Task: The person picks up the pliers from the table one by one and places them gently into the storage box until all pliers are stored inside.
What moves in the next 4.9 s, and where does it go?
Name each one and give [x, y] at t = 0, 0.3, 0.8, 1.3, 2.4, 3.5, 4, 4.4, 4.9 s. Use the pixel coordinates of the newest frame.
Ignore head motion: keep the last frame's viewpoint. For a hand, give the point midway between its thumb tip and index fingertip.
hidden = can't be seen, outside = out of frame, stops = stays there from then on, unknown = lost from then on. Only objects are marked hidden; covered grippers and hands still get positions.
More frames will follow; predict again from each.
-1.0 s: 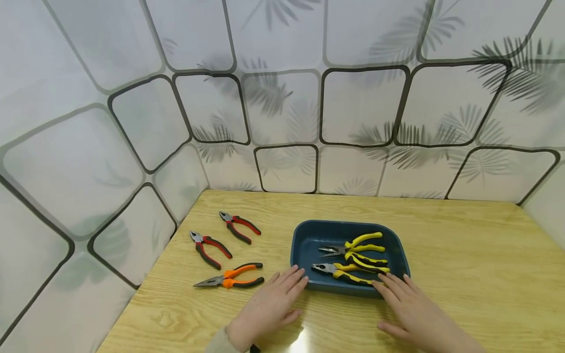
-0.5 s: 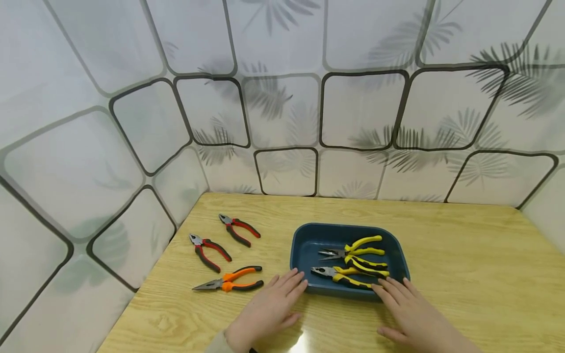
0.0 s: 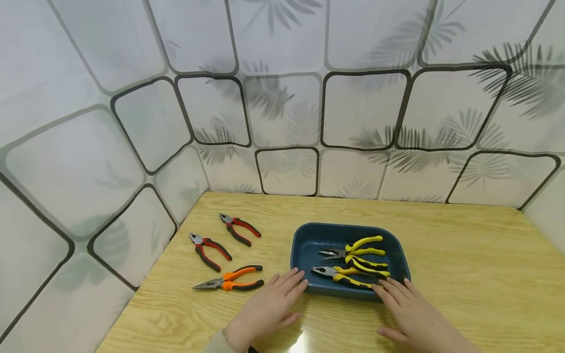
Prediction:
orange and black needle-nose pliers: [229, 281] [229, 281] [229, 281] [229, 281] [228, 283] [228, 285] [231, 268] [246, 254] [277, 246]
left hand: [305, 298] [301, 295] [282, 287] [263, 280] [253, 281] [257, 281] [259, 264] [274, 252] [308, 247]

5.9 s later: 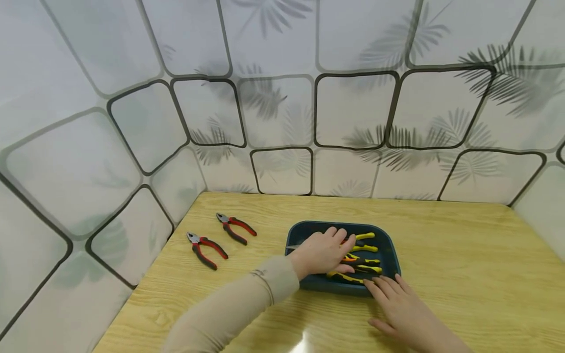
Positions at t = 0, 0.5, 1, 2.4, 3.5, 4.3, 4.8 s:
orange and black needle-nose pliers: [324, 250] [330, 262] [329, 265] [332, 269] [329, 270] [327, 269] [326, 267]
left hand: [353, 254] [359, 264] [354, 268] [349, 274] [346, 271] [341, 270] [335, 270]

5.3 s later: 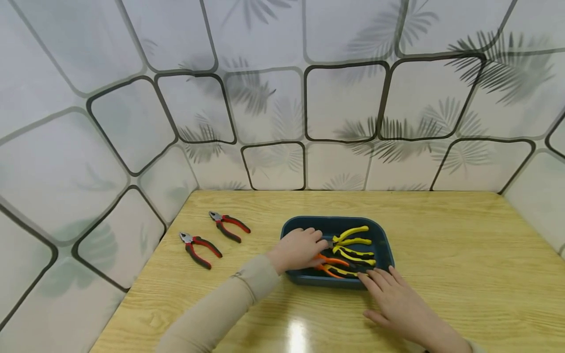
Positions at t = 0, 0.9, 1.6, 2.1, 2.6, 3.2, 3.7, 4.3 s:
left hand: [324, 255] [281, 251] [237, 256] [223, 258] [217, 258] [216, 254] [220, 254] [222, 258]

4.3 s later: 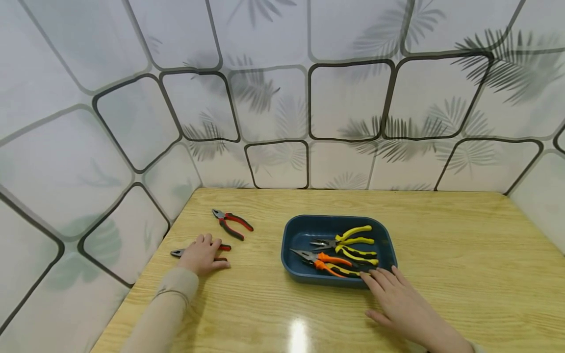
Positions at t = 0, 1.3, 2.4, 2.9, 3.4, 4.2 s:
red and black combination pliers: [200, 254] [205, 261] [231, 246] [245, 241] [258, 236] [289, 232]
left hand: [225, 256] [231, 261] [258, 246] [270, 244] [285, 239] [315, 240]

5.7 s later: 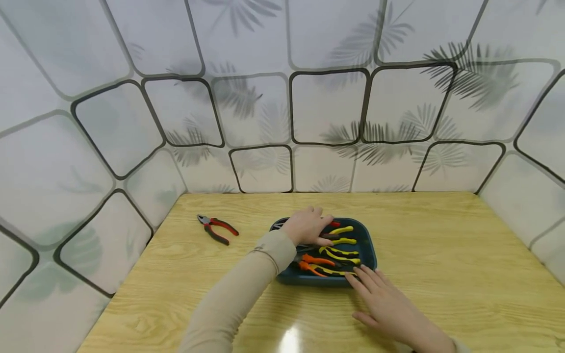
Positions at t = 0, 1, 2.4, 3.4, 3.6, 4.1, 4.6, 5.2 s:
left hand: [332, 231] [329, 241] [329, 230] [262, 222] [249, 228] [232, 233] stops

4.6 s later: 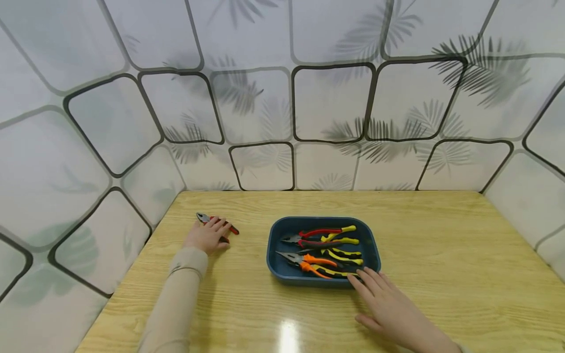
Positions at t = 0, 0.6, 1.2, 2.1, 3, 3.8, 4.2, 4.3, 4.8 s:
red and black combination pliers: [215, 226] [215, 229] [216, 248] [217, 250] [238, 235] [284, 240] [303, 246] [306, 247] hidden
left hand: [230, 234] [235, 234] [245, 244] [247, 247] [268, 234] [319, 243] [335, 250] [339, 252] unknown

